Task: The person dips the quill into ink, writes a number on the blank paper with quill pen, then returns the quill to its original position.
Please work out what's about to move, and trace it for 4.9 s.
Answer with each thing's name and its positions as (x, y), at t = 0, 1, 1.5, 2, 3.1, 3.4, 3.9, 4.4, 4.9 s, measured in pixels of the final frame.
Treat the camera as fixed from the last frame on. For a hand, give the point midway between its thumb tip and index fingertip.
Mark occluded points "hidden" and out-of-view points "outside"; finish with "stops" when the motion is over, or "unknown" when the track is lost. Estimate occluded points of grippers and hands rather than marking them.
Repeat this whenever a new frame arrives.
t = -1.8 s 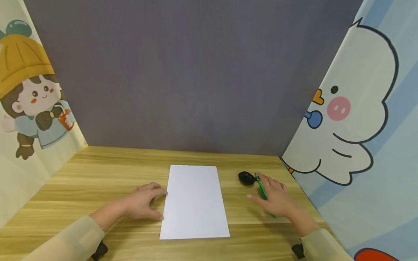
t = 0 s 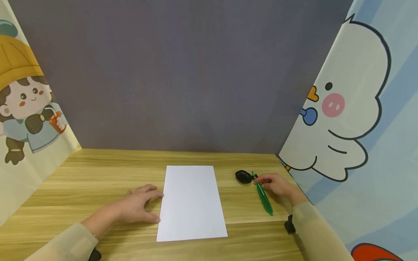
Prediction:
green feather quill pen: (263, 195) (260, 195) (260, 195) (258, 195) (266, 172) (269, 166) (272, 165) (271, 167) (268, 168)
right hand: (261, 186) (259, 186) (261, 187) (262, 186) (262, 178) (263, 174) (264, 171) (260, 174) (257, 175)

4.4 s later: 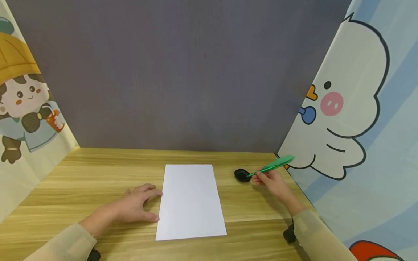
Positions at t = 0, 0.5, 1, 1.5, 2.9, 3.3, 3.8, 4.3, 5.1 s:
green feather quill pen: (271, 166) (268, 166) (266, 166) (267, 167) (238, 160) (232, 160) (228, 159) (223, 158) (215, 157)
right hand: (259, 173) (256, 173) (255, 173) (255, 175) (227, 168) (220, 169) (216, 168) (212, 166) (205, 166)

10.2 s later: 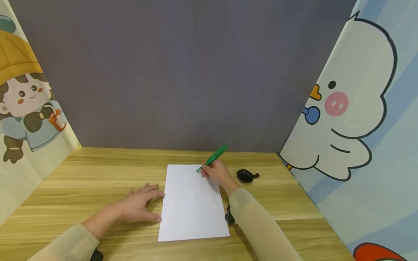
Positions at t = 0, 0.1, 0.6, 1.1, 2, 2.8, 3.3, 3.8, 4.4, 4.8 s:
green feather quill pen: (213, 158) (213, 158) (212, 158) (211, 159) (209, 159) (207, 160) (205, 161) (203, 162) (202, 165) (200, 165)
right hand: (204, 167) (204, 167) (203, 168) (202, 169) (200, 170) (197, 171) (196, 172) (194, 174) (192, 177) (191, 177)

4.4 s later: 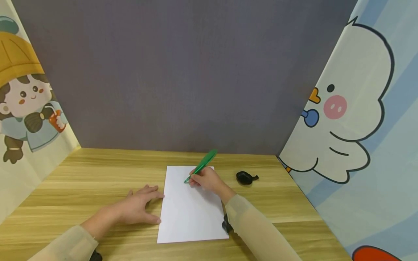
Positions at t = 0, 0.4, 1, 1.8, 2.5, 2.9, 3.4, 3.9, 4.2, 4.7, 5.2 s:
green feather quill pen: (201, 166) (200, 166) (199, 169) (197, 172) (196, 174) (196, 176) (196, 179) (196, 180) (196, 181) (198, 184) (199, 187)
right hand: (192, 178) (190, 179) (189, 182) (187, 186) (187, 189) (186, 191) (186, 194) (186, 196) (187, 197) (188, 202) (189, 205)

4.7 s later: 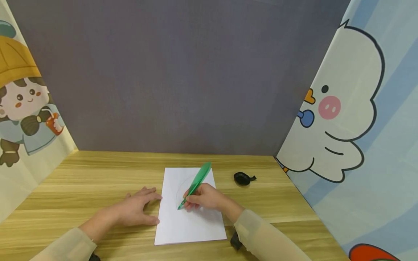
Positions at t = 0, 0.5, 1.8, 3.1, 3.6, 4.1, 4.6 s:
green feather quill pen: (195, 185) (196, 188) (204, 194) (211, 192) (213, 191) (216, 188) (217, 188)
right hand: (186, 203) (187, 206) (196, 211) (205, 209) (207, 208) (210, 206) (211, 204)

